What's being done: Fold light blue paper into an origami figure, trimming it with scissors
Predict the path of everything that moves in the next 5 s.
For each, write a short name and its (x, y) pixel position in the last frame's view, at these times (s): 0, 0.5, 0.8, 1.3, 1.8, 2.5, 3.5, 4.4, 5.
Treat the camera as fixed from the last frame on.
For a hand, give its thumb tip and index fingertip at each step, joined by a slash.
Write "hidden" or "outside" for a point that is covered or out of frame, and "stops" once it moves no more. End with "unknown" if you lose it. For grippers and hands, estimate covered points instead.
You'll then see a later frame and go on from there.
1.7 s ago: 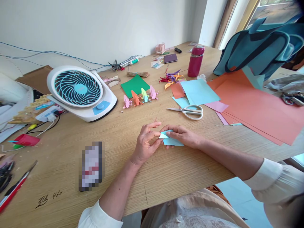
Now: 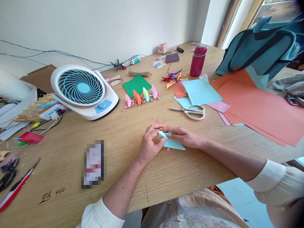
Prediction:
folded light blue origami paper: (171, 142) (169, 140) (169, 140) (166, 136) (166, 136) (167, 137) (168, 143) (167, 137) (166, 138)
left hand: (165, 137)/(166, 137) (164, 137)/(163, 138) (164, 136)/(162, 131) (166, 137)/(164, 135) (166, 137)/(165, 136) (168, 138)/(167, 138) (167, 141)/(169, 142) (165, 136)/(162, 140) (160, 134)/(162, 140)
right hand: (166, 136)/(157, 134) (166, 141)/(157, 134) (164, 139)/(157, 133) (164, 140)/(163, 140) (165, 141)/(168, 143) (166, 141)/(165, 144) (167, 143)/(161, 142) (164, 142)/(168, 144) (165, 141)/(169, 143)

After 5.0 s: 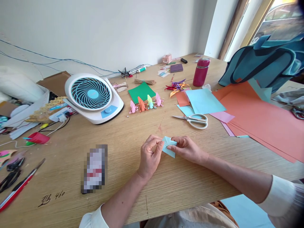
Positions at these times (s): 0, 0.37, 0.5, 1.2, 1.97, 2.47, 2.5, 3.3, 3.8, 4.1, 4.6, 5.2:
folded light blue origami paper: (169, 146) (168, 148) (168, 149) (167, 153) (167, 146) (167, 145) (167, 144) (166, 145) (166, 149) (167, 152) (166, 148) (166, 148)
left hand: (163, 142)/(164, 148) (168, 145)/(165, 150) (168, 145)/(165, 150) (162, 139)/(165, 149) (163, 140)/(160, 149) (167, 142)/(163, 148) (167, 142)/(163, 147) (166, 142)/(162, 147) (163, 140)/(158, 148) (162, 139)/(157, 147) (163, 140)/(158, 148) (159, 138)/(155, 147)
right hand: (167, 150)/(171, 151) (165, 152)/(172, 155) (165, 152)/(172, 155) (165, 155)/(172, 157) (166, 151)/(170, 150) (166, 147)/(170, 150) (166, 147)/(170, 150) (165, 148)/(171, 151) (165, 152)/(170, 152) (165, 155)/(172, 154) (164, 149)/(172, 150) (164, 151)/(171, 151)

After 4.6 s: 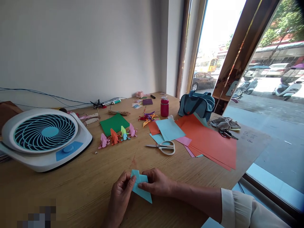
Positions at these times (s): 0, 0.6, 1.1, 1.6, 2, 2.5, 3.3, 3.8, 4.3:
folded light blue origami paper: (140, 186) (140, 185) (141, 181) (138, 184) (139, 182) (137, 179) (138, 177) (137, 182) (138, 185)
left hand: (136, 177)/(131, 188) (132, 176)/(128, 188) (140, 178)/(135, 186) (138, 177)/(134, 183) (141, 179)/(139, 182) (137, 178)/(135, 181) (134, 176)/(136, 176) (135, 174)/(133, 171) (134, 175)/(133, 169)
right hand: (137, 188)/(146, 187) (137, 191)/(146, 188) (137, 191)/(146, 186) (141, 177)/(144, 181) (142, 175)/(146, 180) (145, 174)/(141, 177) (141, 182)/(145, 179) (144, 182)/(139, 173) (145, 184)/(139, 179)

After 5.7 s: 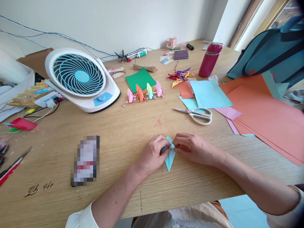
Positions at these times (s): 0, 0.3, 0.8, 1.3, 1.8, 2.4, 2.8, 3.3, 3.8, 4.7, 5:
folded light blue origami paper: (170, 153) (170, 153) (171, 150) stops
left hand: (169, 149)/(171, 150) (169, 149)/(171, 149) (169, 156)/(171, 155) (168, 157)/(176, 150) (169, 157)/(176, 147) (169, 157)/(175, 147) (169, 158)/(174, 147) (169, 161)/(175, 150) (170, 162)/(174, 150) (168, 161)/(174, 149) (167, 160)/(174, 148)
right hand: (176, 148)/(176, 150) (178, 148)/(174, 150) (175, 144)/(177, 147) (173, 141)/(175, 143) (172, 141)/(177, 141) (171, 142)/(176, 141) (171, 141)/(174, 140) (172, 138)/(174, 139) (171, 138)/(173, 137) (183, 156)/(176, 154) (182, 154)/(178, 155)

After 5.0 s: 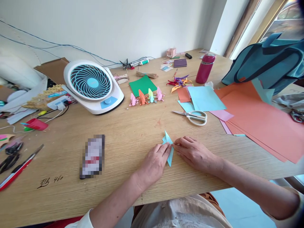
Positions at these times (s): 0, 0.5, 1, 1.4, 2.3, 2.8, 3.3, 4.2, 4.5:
left hand: (166, 157)/(172, 146) (166, 157)/(172, 147) (164, 156)/(172, 146) (165, 158)/(172, 147) (165, 157)/(171, 146) (163, 152)/(169, 151) (165, 149)/(167, 151) (161, 155)/(169, 148) (157, 157)/(167, 149)
right hand: (179, 152)/(176, 153) (174, 147)/(167, 141) (169, 139)/(165, 132) (181, 146)/(172, 140) (180, 153)/(171, 150) (181, 154)/(172, 153) (180, 154)/(171, 155) stops

